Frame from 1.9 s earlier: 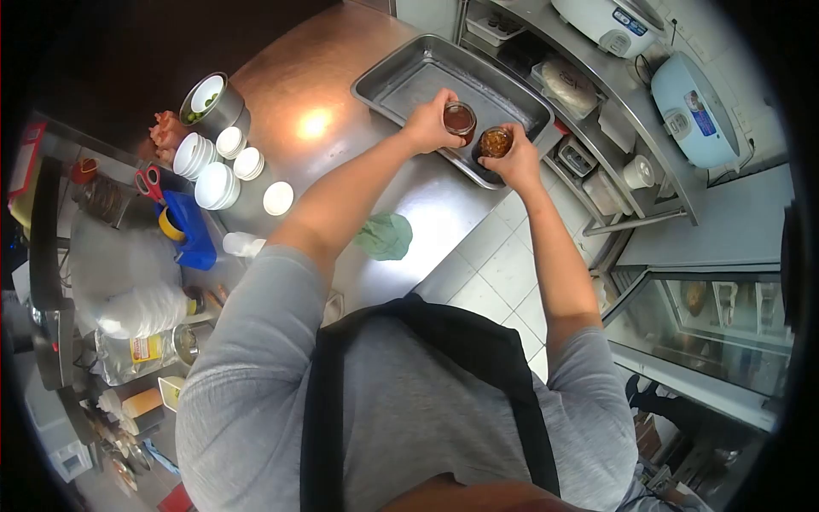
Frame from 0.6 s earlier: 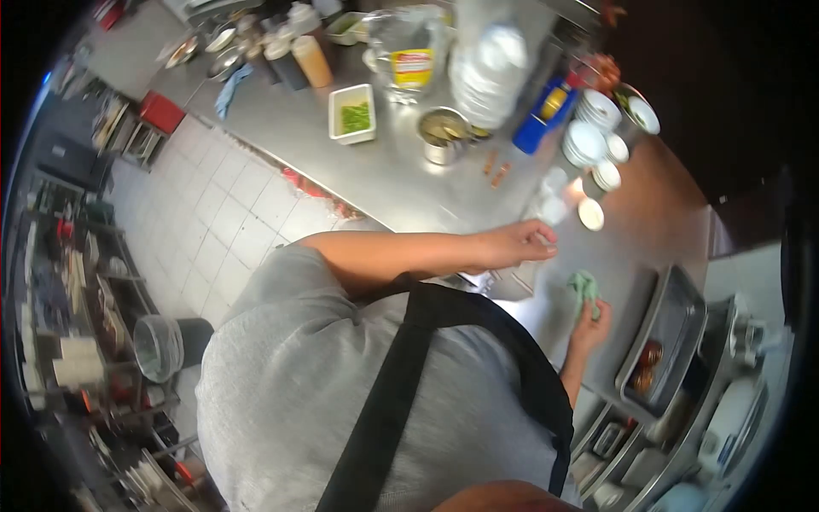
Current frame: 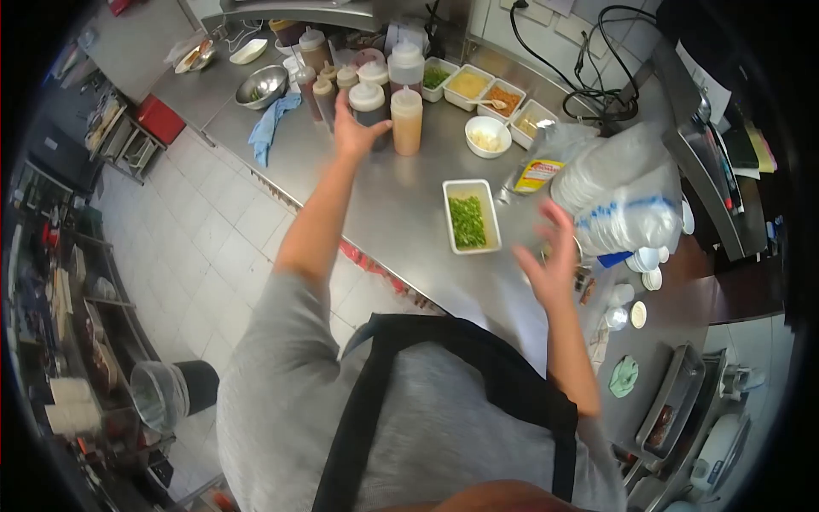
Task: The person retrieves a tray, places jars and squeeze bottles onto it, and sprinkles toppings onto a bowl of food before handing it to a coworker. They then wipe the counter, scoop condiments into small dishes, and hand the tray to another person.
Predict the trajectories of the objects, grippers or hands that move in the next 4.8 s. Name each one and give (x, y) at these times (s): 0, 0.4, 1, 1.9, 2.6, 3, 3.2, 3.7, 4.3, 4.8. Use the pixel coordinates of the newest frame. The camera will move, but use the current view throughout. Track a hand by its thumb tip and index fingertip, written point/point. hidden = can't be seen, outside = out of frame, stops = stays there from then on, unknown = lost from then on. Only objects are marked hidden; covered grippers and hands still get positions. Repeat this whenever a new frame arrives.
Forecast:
rectangular metal tray: (671, 402) (671, 402) (671, 402) (671, 402) (671, 402) (671, 402) (671, 402) (671, 402) (661, 406) (645, 391)
large squeeze bottle of red sauce: (406, 69) (404, 68) (448, 48) (594, 167) (729, 444) (722, 429) (720, 408) (714, 379) (667, 366) (667, 366)
large squeeze bottle of brown sauce: (315, 51) (315, 51) (303, 40) (208, 42) (672, 381) (725, 417) (716, 403) (716, 392) (654, 389) (654, 389)
left hand: (389, 123)/(345, 92) (322, 76)/(280, 65) (319, 52)/(292, 37) (241, 38)/(200, 36) (668, 398)/(696, 342) (712, 410)/(728, 391) (704, 397)/(718, 381) (701, 389)/(717, 366) (672, 358)/(680, 345) (639, 379)/(644, 362)
right hand: (514, 248)/(546, 203) (387, 71)/(410, 48) (431, 40)/(468, 16) (647, 197)/(677, 122) (736, 426)/(747, 428) (725, 414)/(732, 423) (721, 394)/(728, 403) (716, 371)/(722, 368) (657, 450)/(657, 447) (659, 435)/(659, 431)

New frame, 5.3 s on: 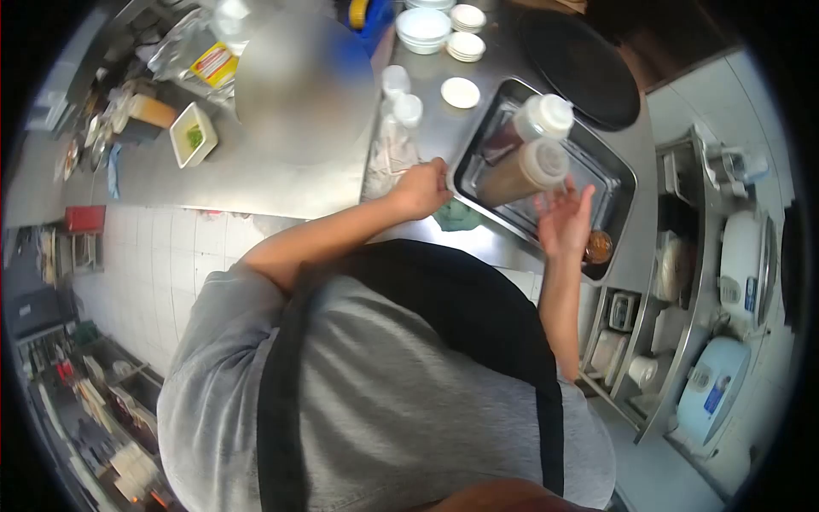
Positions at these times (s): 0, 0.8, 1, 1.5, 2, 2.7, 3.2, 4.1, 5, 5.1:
wide white-capped bottle of dark sauce: (133, 126) (133, 126) (133, 126) (133, 126) (133, 145) (147, 123) (259, 9) (568, 101) hidden hidden
wide white-capped bottle of dark sauce: (125, 102) (125, 102) (125, 102) (125, 102) (122, 116) (120, 201) (189, 143) (533, 96) stops
left hand: (449, 196)/(443, 174) (109, 161)/(102, 161) (96, 151)/(84, 152) (115, 113)/(124, 90) (116, 129)/(124, 106) (122, 217)/(115, 189) (172, 181)/(176, 110) (516, 106)/(552, 86) (100, 156)/(89, 171) (107, 152)/(95, 166)
right hand: (592, 190)/(570, 173) (550, 166)/(535, 160) (587, 210)/(604, 229) (107, 161)/(90, 143) (116, 142)/(111, 138) (147, 221)/(131, 217) (257, 52)/outside (566, 111)/(570, 88) (74, 177)/(86, 146) (97, 153)/(84, 146)

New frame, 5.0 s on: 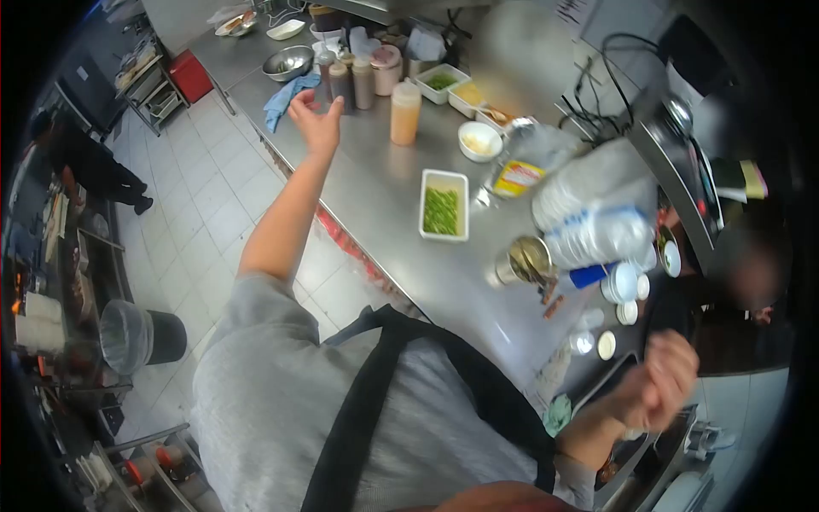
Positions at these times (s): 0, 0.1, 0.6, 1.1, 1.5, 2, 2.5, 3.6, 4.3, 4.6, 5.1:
squeeze bottle of orange sauce: (404, 113) (404, 113) (397, 110) (476, 217) (656, 491) (642, 453) (630, 435) hidden hidden hidden hidden
slim squeeze bottle of dark sauce: (342, 87) (342, 87) (332, 85) (360, 145) (694, 453) (647, 435) (629, 422) hidden hidden hidden hidden
left hand: (345, 97)/(311, 90) (333, 93)/(304, 84) (347, 88)/(326, 72) (351, 153)/(363, 100) (685, 480)/(723, 447) (648, 435)/(655, 447) (637, 417)/(640, 428) (280, 85)/(285, 90) (223, 92)/(226, 94) (236, 67)/(234, 77) (237, 74)/(239, 73)
right hand: (645, 390)/(651, 362) (528, 231)/(535, 200) (378, 113)/(407, 89) (452, 248)/(524, 166) (661, 494)/(692, 484) (642, 455)/(660, 455) (630, 437)/(646, 439) unknown

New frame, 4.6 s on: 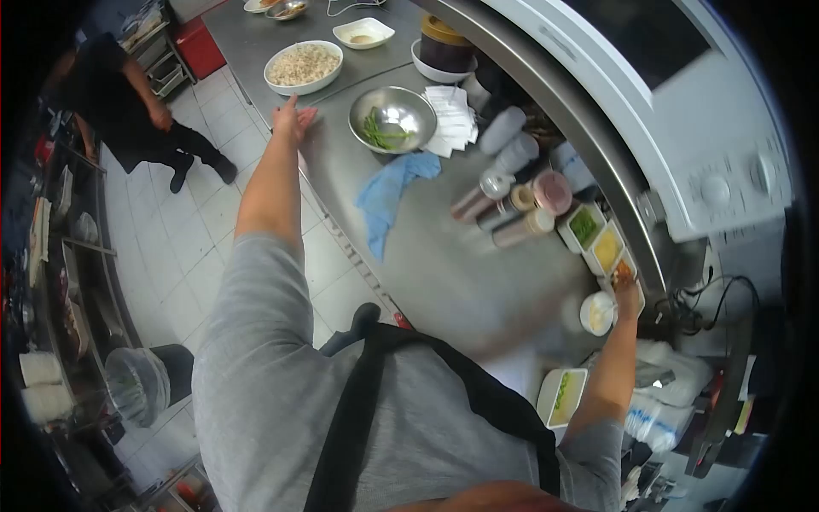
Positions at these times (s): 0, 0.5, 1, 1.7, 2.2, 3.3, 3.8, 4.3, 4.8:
white bowl of fried rice: (303, 67) (303, 78) (327, 240) (568, 308) (559, 320) (648, 507) (686, 466) (678, 453) (697, 439)
left hand: (293, 96)/(285, 107) (289, 102)/(290, 96) (278, 274)/(271, 244) (529, 314)/(526, 284) (522, 328)/(519, 296) outside/(635, 491) (616, 494)/(618, 465) (662, 482)/(670, 455) unknown
right hand: (622, 274)/(624, 270) (622, 281)/(626, 286) (622, 291)/(620, 292) (631, 311)/(631, 302) (641, 293)/(644, 282) outside (678, 479)/(672, 476) (676, 461)/(663, 465) (717, 464)/(718, 462)

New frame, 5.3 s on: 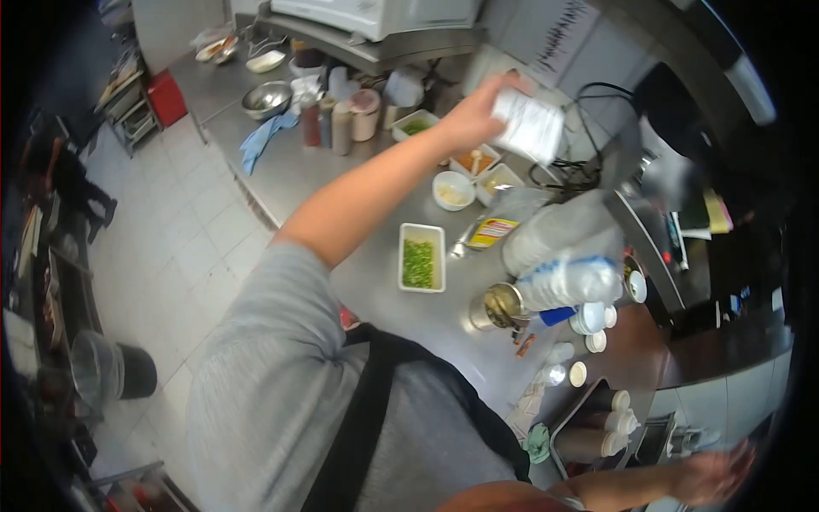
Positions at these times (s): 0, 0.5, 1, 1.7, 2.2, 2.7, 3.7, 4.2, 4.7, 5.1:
slim squeeze bottle of beige sauce: (342, 128) (342, 128) (342, 128) (342, 128) (341, 126) (528, 299) (606, 453) stops
slim squeeze bottle of red sauce: (311, 123) (311, 123) (311, 123) (311, 123) (311, 123) (300, 129) (583, 483) (596, 467) hidden hidden
white paper order ticket: (529, 125) (268, 85) (311, 81) (312, 70) hidden hidden hidden hidden hidden hidden
left hand: (500, 128)/(526, 99) (270, 87)/(269, 78) (306, 87)/(304, 82) (311, 69)/(305, 69) (296, 118)/(301, 82) (304, 129)/(310, 103) (577, 497)/(598, 478) (575, 502)/(603, 494) (418, 257)/(418, 229) (339, 121)/(313, 101)

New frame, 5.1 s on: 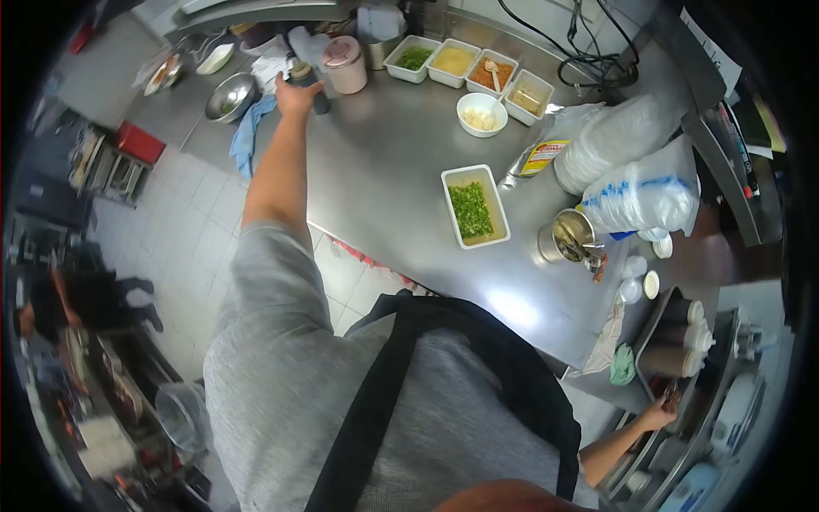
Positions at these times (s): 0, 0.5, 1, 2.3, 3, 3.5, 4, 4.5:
rectangular metal tray: (668, 352) (668, 352) (668, 352) (668, 352) (668, 352) (667, 357) (670, 374) (665, 397)
glass jar of chili flakes in oil: (672, 400) (672, 400) (672, 400) (676, 413) stops
slim tan-capped bottle of dark sauce: (308, 86) (370, 123) (633, 386) (657, 383) stops
left hand: (321, 83)/(281, 75) (378, 129)/(376, 90) (623, 420)/(657, 382) (631, 380)/(639, 364) (644, 359)/(643, 341) (659, 316)/(655, 316) (655, 335)/(652, 334) (652, 352)/(644, 352)
right hand: (665, 395)/(672, 405) (561, 300)/(599, 272) (615, 405)/(653, 391) (681, 384)/(676, 381) (690, 384)/(688, 377) (679, 389)/(681, 393) (687, 409)/(686, 416) (695, 429)/(696, 433)

